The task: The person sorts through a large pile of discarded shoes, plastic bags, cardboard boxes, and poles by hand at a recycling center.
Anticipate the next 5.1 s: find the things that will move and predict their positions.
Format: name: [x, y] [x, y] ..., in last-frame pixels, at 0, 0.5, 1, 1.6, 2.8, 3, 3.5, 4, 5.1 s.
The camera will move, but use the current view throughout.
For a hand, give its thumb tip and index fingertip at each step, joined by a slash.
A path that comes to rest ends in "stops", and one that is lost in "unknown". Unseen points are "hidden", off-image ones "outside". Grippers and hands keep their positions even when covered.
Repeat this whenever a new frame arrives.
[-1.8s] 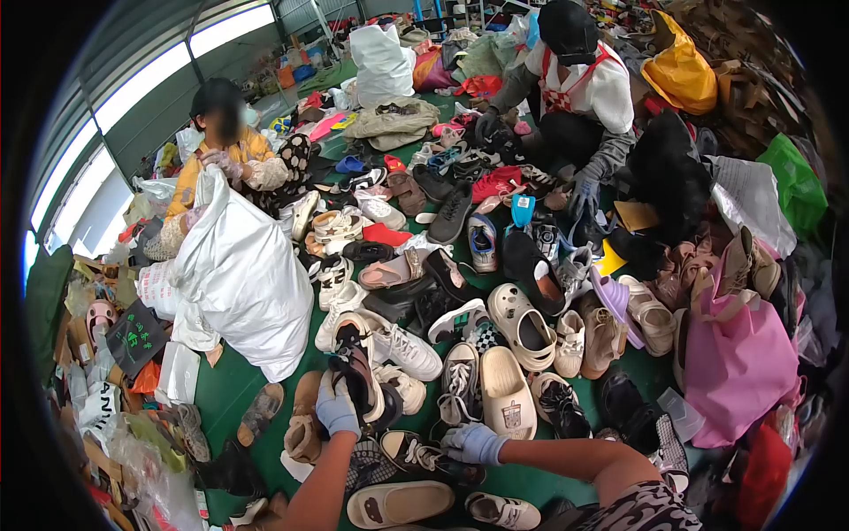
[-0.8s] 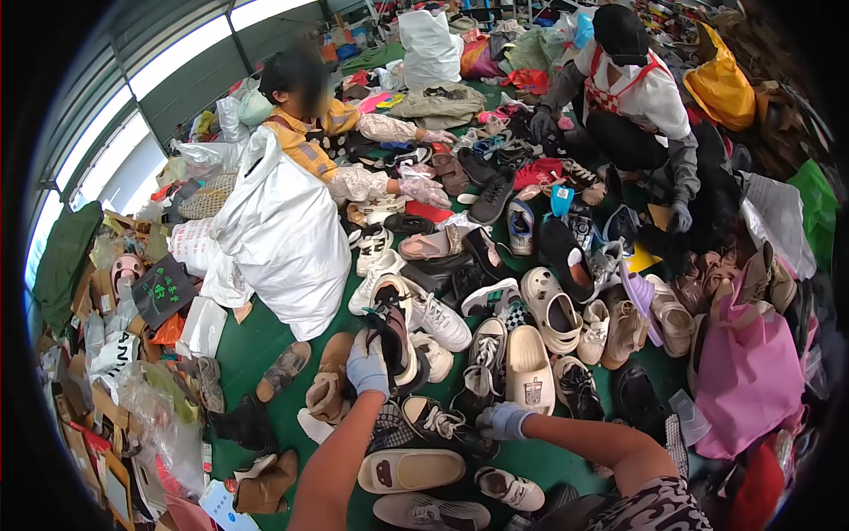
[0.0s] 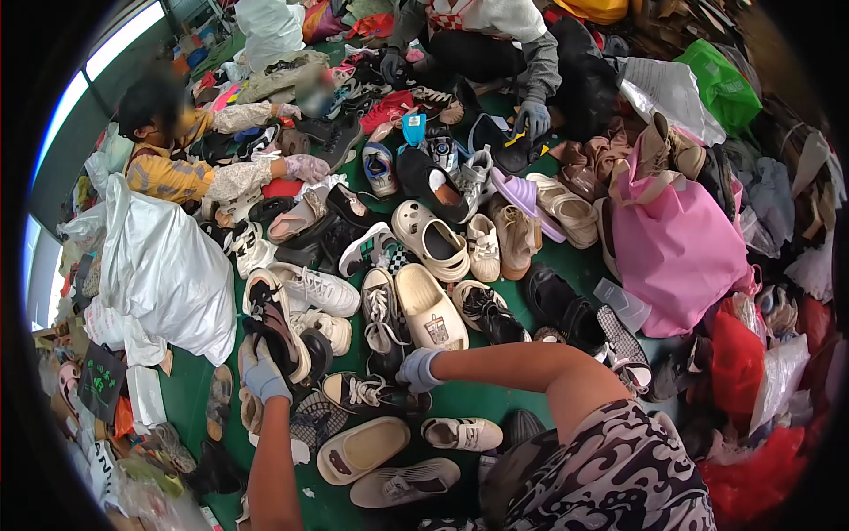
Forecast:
bunch of cream-pink sneaker and black loafer: [281, 339] [286, 323] [292, 332] [315, 342] [336, 360] stops
black flat shoe with brown insole: [431, 185] [431, 185] [431, 185] [448, 206] stops
left hand: [260, 341]/[252, 333] [270, 337]/[258, 326] [274, 346]/[264, 332] [301, 361]/[291, 345] [347, 381]/[333, 376] stops
right hand: [414, 391]/[406, 382] [414, 390]/[409, 383] [388, 316]/[381, 307] [473, 245]/[472, 236] [425, 285]/[422, 245] [433, 280]/[424, 257] [432, 287]/[426, 264] [426, 280]/[417, 257] [374, 260]/[370, 247]

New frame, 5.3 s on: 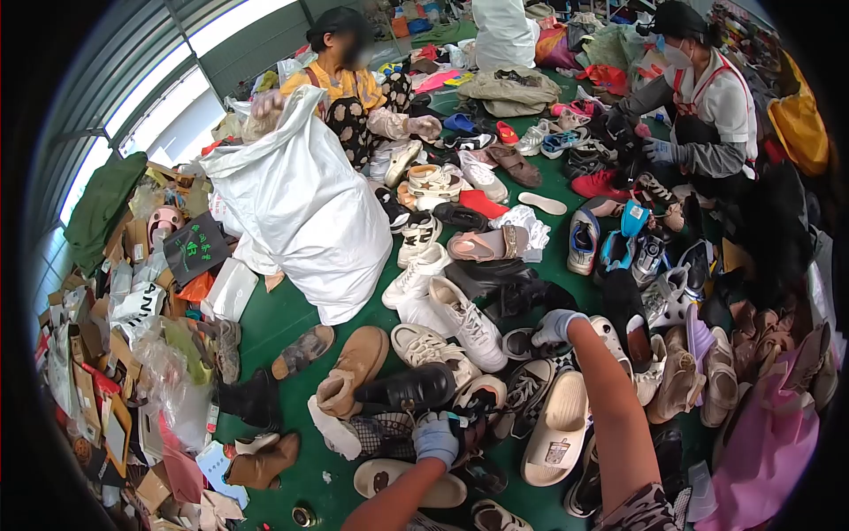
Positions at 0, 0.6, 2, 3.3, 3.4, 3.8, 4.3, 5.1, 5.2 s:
black and cream laced sneaker: [584, 485] [584, 485] [606, 487] [604, 460] stops
black strapped sandal: hidden hidden [663, 477] [663, 477] [663, 477] [663, 477] [663, 477] [677, 486] [682, 490]
right hand: [537, 342]/[543, 335] [570, 368]/[573, 360] [582, 500]/[625, 478] [578, 506]/[605, 478] [578, 519]/[609, 493] outside [649, 530]/[673, 518] [617, 530]/[630, 523] outside/[628, 524]

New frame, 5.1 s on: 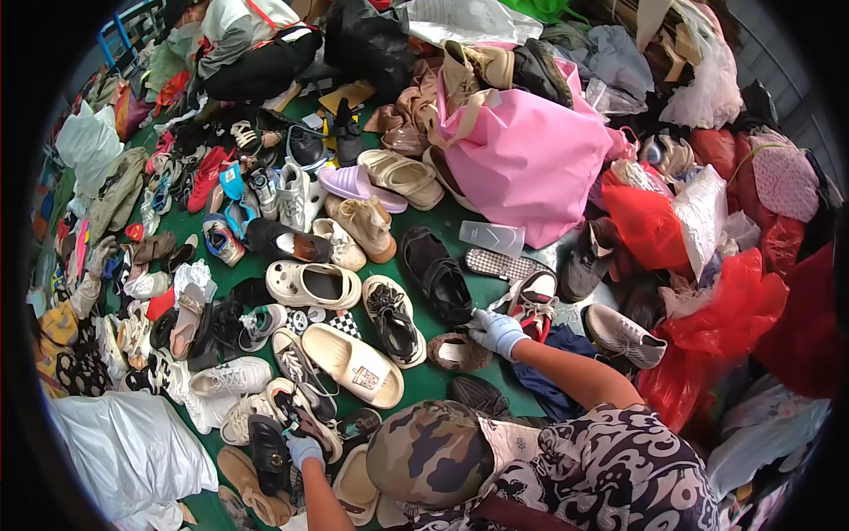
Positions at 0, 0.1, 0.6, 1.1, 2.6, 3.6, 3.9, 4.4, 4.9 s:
black strapped sandal: [436, 273] [436, 273] [326, 372] stops
cream block-heel loafer: [447, 177] [447, 177] [437, 175] [468, 229] [357, 239] [252, 217] [262, 215] [248, 224] [234, 260]
right hand: [472, 332]/[476, 315] [473, 332]/[473, 319] [448, 213]/[450, 184] [470, 258]/[474, 255] [400, 301]/[396, 292] [300, 259]/[292, 251] [307, 257]/[298, 246] [291, 259]/[279, 241] [256, 250]/[248, 245]

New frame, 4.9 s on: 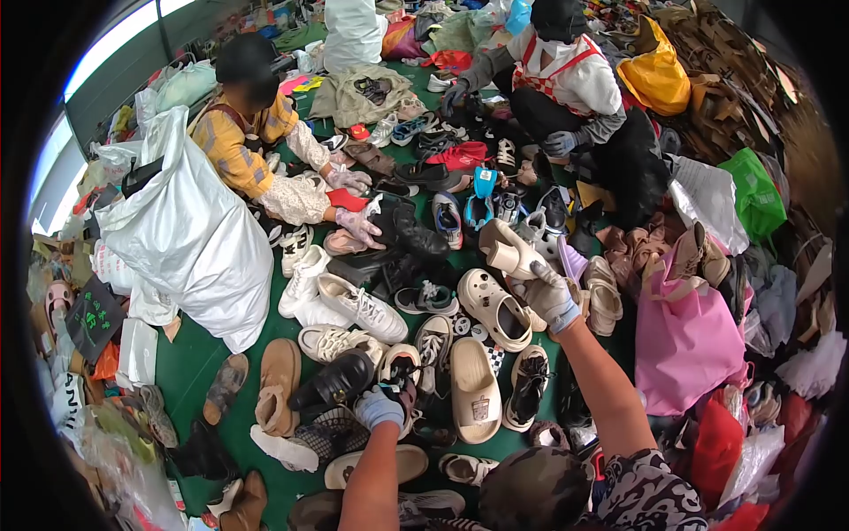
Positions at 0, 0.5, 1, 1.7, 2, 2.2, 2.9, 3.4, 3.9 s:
cream clog with charms: [495, 309] [495, 309] [495, 309] [495, 309] [495, 309] [495, 309] [495, 309] [504, 339] [505, 341]
cream block-heel loafer: [513, 252] [531, 241] [519, 208] [505, 249] [502, 266] [492, 260] [488, 273] stops
right hand: [538, 263]/[521, 251] [537, 252]/[535, 242] [516, 235]/[517, 223] [531, 277]/[528, 270] [526, 291]/[526, 282] [509, 291]/[503, 282] [508, 299]/[512, 277] [521, 374]/[530, 356] [477, 445]/[471, 429]

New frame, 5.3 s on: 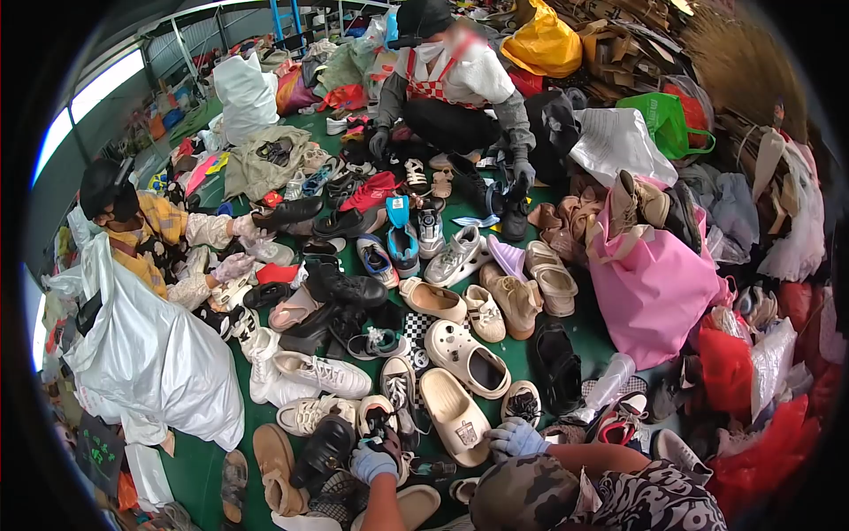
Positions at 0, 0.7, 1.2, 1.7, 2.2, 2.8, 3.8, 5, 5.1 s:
black and white sneaker with red lining: [618, 421] [618, 421] [618, 421] [618, 421] [618, 421] [618, 421] [618, 421] [619, 407] [619, 384]
right hand: [497, 451]/[492, 444] [497, 452]/[492, 445] [498, 451]/[492, 445] [497, 452]/[493, 444] [501, 451]/[493, 445] [500, 451]/[495, 444] [546, 427]/[553, 404] [605, 444]/[606, 437] [611, 420]/[608, 415]

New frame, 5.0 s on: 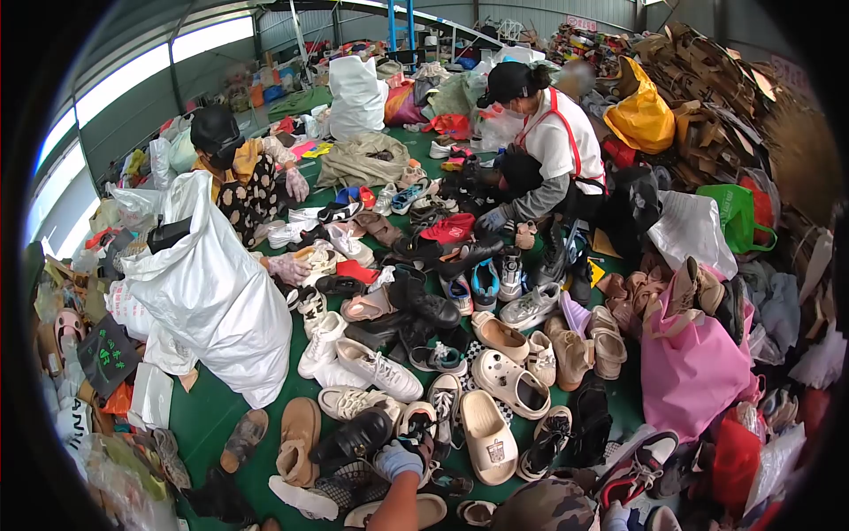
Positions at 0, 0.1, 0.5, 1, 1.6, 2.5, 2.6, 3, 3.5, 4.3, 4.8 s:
bunch of cream-pink sneaker and black loafer: [394, 439] [394, 440] [391, 438] [394, 440] [393, 439] [395, 440] [395, 440] [392, 440] [394, 439] [395, 441] [409, 400]
black and white sneaker with red lining: [634, 470] [638, 453] [601, 396] [552, 363] [522, 350] [529, 341] [529, 339] [522, 335] [525, 297] [508, 300] [508, 300]
left hand: [415, 450]/[394, 446] [415, 448]/[395, 445] [413, 448]/[395, 442] [413, 446]/[395, 441] [416, 446]/[397, 443] [415, 449]/[394, 442] [414, 449]/[393, 442] [415, 449]/[393, 442] [411, 448]/[393, 443] [407, 452]/[394, 445] [404, 396]/[397, 391]
right hand: [612, 499]/[614, 495] [621, 484]/[620, 479] [590, 433]/[590, 422] [542, 399]/[540, 393] [521, 382]/[517, 383] [535, 369]/[527, 373] [533, 365]/[526, 370] [527, 363]/[522, 369] [521, 330]/[526, 326] [515, 464]/[515, 455] [516, 465]/[516, 457]

